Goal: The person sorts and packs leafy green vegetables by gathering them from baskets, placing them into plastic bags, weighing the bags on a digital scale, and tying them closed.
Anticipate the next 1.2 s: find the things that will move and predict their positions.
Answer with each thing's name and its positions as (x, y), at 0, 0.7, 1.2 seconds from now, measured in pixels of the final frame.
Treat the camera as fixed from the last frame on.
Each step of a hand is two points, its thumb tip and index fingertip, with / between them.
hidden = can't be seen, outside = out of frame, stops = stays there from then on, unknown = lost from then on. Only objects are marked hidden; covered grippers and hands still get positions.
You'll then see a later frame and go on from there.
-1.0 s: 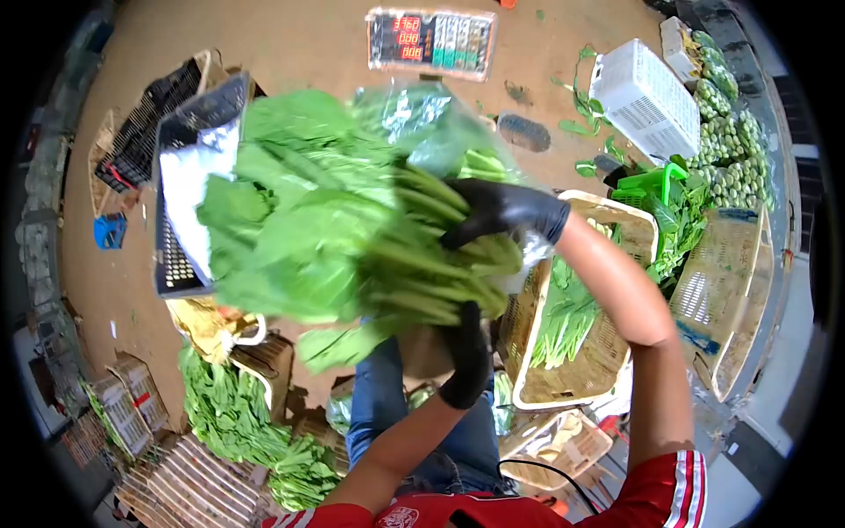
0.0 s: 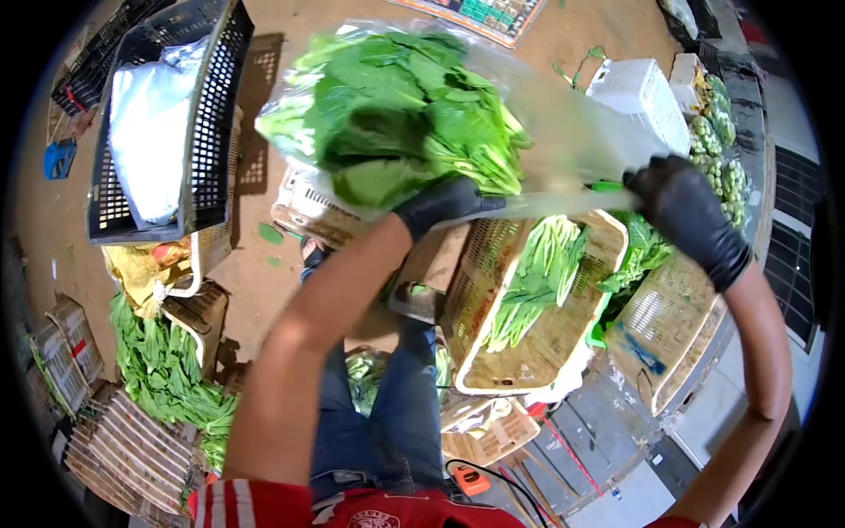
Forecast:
bunch of leafy greens: (393, 132) (358, 107) (377, 87)
clear plastic bag of greens: (465, 125) (418, 107) (426, 90)
left hand: (497, 201)/(495, 192) (375, 122)/(353, 69) (373, 83)/(364, 38)
right hand: (642, 206)/(630, 188) (622, 181)/(625, 165) (644, 147)/(642, 140)

